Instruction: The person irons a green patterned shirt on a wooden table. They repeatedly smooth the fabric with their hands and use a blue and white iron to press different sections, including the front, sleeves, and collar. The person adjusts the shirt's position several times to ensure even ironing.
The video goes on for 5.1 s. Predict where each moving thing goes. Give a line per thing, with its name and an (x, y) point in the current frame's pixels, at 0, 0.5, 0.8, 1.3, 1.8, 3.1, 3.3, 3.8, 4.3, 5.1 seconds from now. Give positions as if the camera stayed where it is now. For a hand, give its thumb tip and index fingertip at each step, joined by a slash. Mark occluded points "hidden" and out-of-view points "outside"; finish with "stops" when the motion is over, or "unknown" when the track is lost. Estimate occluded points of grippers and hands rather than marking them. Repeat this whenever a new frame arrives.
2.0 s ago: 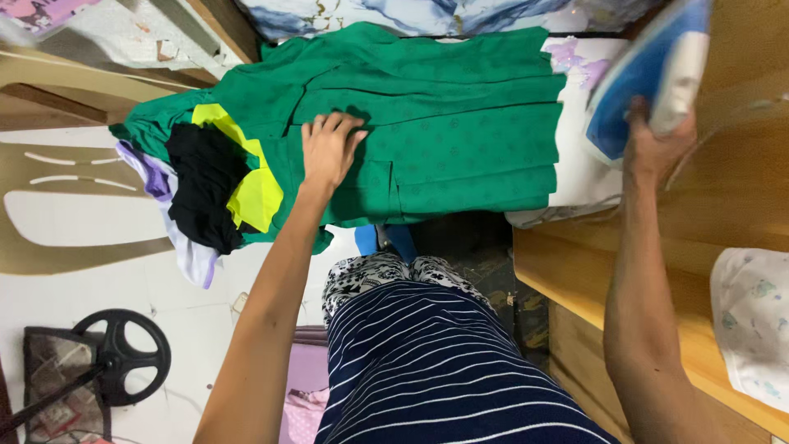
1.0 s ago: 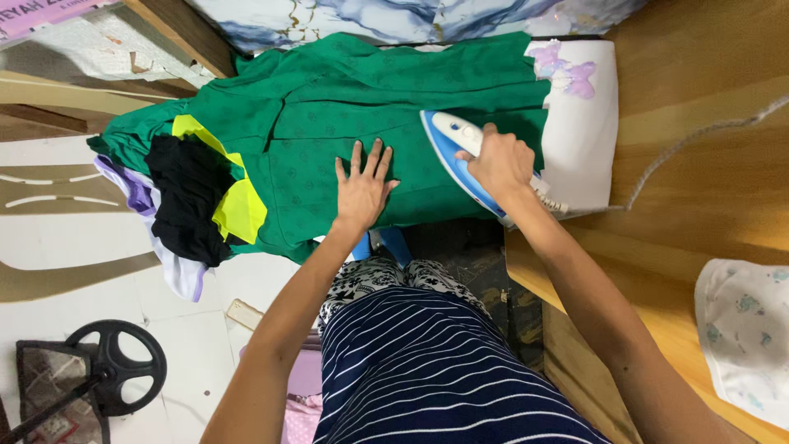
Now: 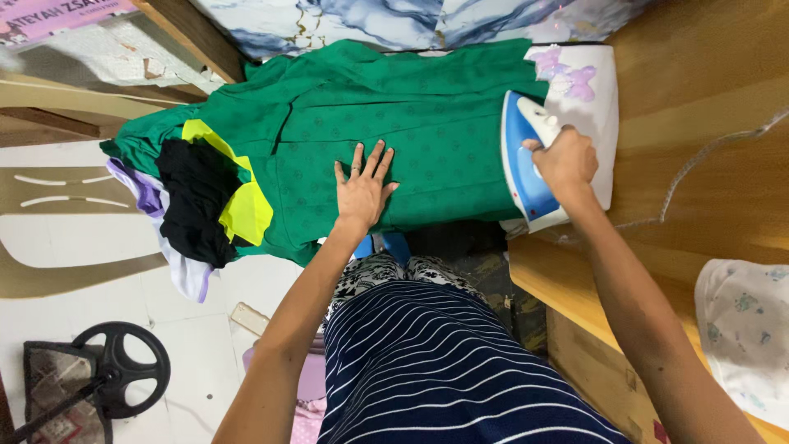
blue and white iron: (535, 159) (547, 164) (550, 159) (460, 175) (478, 161) (493, 167) (436, 183) (416, 172) (409, 163) (344, 156)
green patterned shirt: (385, 136) (387, 137) (383, 138) (384, 137) (384, 137) (378, 141) (368, 144) (357, 149) (355, 140) (363, 135)
left hand: (395, 186)/(390, 149) (395, 187)/(391, 149) (394, 186)/(390, 147) (394, 187)/(390, 148) (394, 187)/(390, 147) (310, 173)/(299, 154) (306, 174)/(283, 153) (277, 169)/(264, 177) (277, 170)/(267, 183) (274, 176)/(272, 179)
right hand: (525, 144)/(558, 147) (537, 150)/(571, 149) (539, 145)/(574, 148) (441, 164)/(472, 153) (462, 145)/(493, 138) (480, 157)/(512, 146) (418, 179)/(448, 159) (396, 171)/(420, 149) (393, 173)/(409, 141) (331, 170)/(338, 138)

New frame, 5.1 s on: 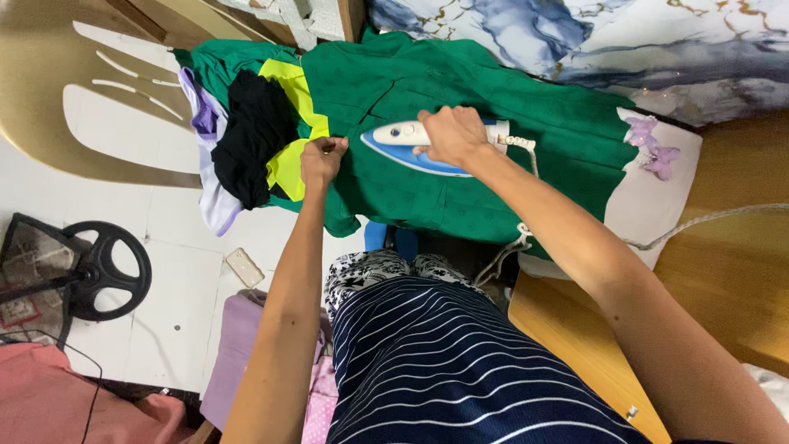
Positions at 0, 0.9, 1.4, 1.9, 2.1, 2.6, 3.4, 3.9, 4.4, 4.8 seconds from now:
blue and white iron: (432, 147) (472, 151) (476, 151) (444, 145) (472, 160) (490, 186) (515, 197) (482, 185) (526, 205) (558, 209)
green patterned shirt: (444, 133) (439, 135) (440, 123) (440, 136) (439, 136) (438, 142) (450, 144) (446, 146) (455, 145) (458, 146)
left hand: (346, 141)/(340, 144) (345, 141)/(337, 144) (344, 139)/(338, 142) (346, 140)/(338, 144) (345, 139)/(336, 144) (424, 178)/(421, 161) (426, 191)/(426, 151) (427, 194)/(424, 146) stops
right hand: (414, 155)/(431, 127) (453, 152)/(474, 124) (461, 157)/(481, 131) (426, 149)/(445, 123) (452, 159)/(475, 135) (471, 176)/(500, 168) (500, 183)/(530, 183) (467, 170)/(495, 169) (515, 190)/(546, 192) (553, 190)/(583, 198)

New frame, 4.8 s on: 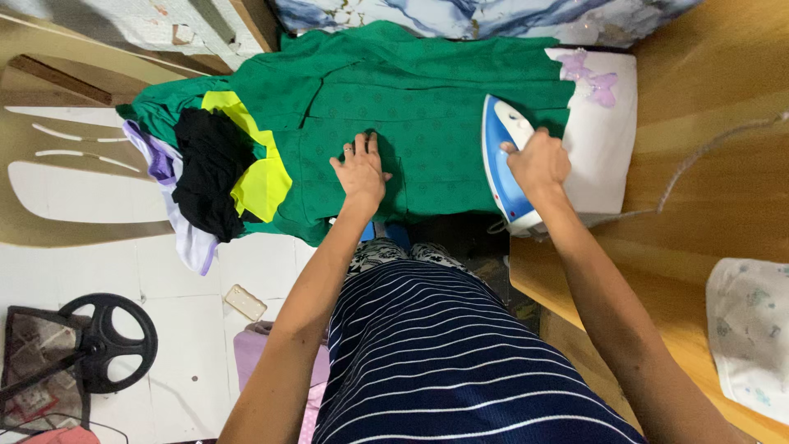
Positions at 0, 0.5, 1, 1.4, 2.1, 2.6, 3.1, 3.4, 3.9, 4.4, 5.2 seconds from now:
blue and white iron: (514, 163) (561, 157) (476, 168) (424, 152) (333, 170) (356, 167) (414, 161) (433, 164) (455, 170) (460, 174) (464, 172)
green patterned shirt: (402, 126) (402, 126) (392, 129) (375, 133) (387, 132) (389, 128) (373, 132) (387, 128) (399, 130) stops
left hand: (388, 179)/(371, 132) (389, 179)/(372, 135) (350, 185)/(339, 169) (297, 173)/(272, 174) (289, 177)/(268, 182) (282, 182)/(269, 177) (294, 176)/(294, 164) (375, 176)/(363, 145) (380, 172)/(381, 142) stops
right hand: (504, 145)/(536, 145) (553, 138)/(582, 151) (462, 163)/(490, 142) (401, 146)/(427, 125) (311, 159)/(329, 141) (339, 155)/(360, 138) (398, 151)/(423, 136) (422, 151)/(447, 140) (445, 153)/(472, 146) (447, 159)/(474, 151) (452, 157)/(479, 152)

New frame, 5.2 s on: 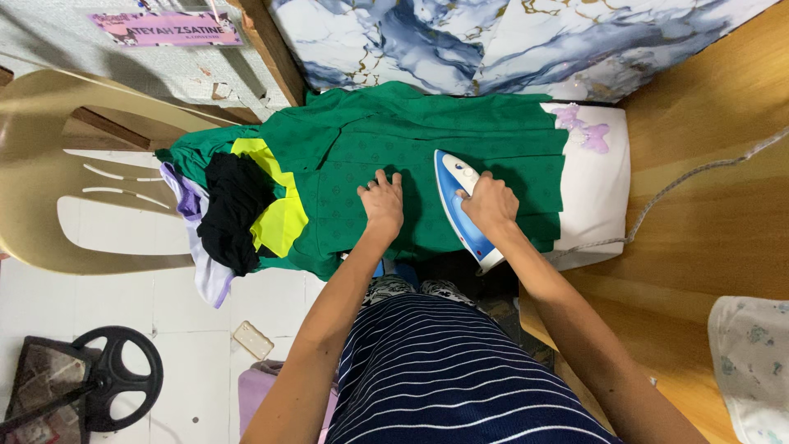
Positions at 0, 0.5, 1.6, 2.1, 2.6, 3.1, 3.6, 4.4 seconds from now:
blue and white iron: (470, 208) (488, 217) (520, 217) (539, 212) (558, 212) (530, 205) (451, 210) (514, 218)
right hand: (458, 195)/(484, 190) (477, 203)/(502, 198) (512, 201)/(541, 205) (536, 197)/(558, 205) (555, 195)/(575, 209) (525, 194)/(547, 195) (438, 201)/(463, 195) (508, 203)/(535, 207)

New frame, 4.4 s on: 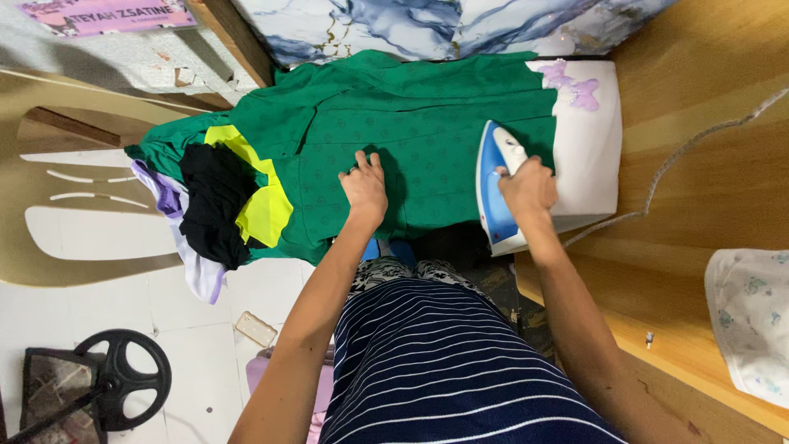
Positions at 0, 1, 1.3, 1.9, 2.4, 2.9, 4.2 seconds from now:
blue and white iron: (505, 186) (594, 137) (641, 87) (627, 132) (627, 146) stops
left hand: (372, 186)/(371, 161) (369, 187)/(370, 157) (367, 188)/(367, 156) (366, 188)/(367, 155) (367, 185)/(369, 157) (308, 176)/(269, 185) (311, 175)/(308, 162)
right hand: (498, 171)/(527, 173) (599, 125)/(621, 130) (623, 100)/(661, 101) (607, 145)/(637, 158) (576, 163)/(619, 178) (519, 171)/(561, 186) (530, 182)/(539, 178)

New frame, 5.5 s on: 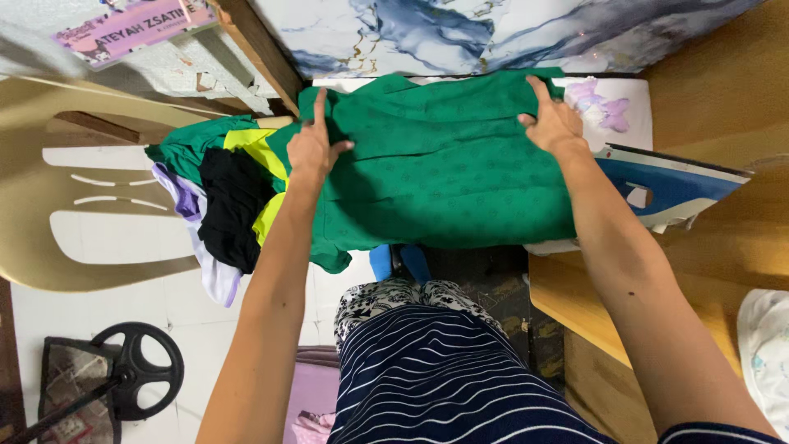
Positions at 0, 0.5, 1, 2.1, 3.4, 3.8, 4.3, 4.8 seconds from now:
left hand: (347, 147)/(321, 99) (326, 129)/(313, 112) (339, 185)/(329, 172) (329, 173)/(322, 166) (336, 169)/(329, 155) (352, 212)/(346, 202) (345, 197)/(332, 196) (368, 206)/(362, 197)
right hand: (521, 119)/(532, 74) (533, 82)/(544, 68) (537, 144)/(532, 126) (536, 148)/(537, 140) (546, 134)/(544, 118) (535, 201)/(531, 188) (545, 177)/(540, 171) (509, 196)/(513, 187)

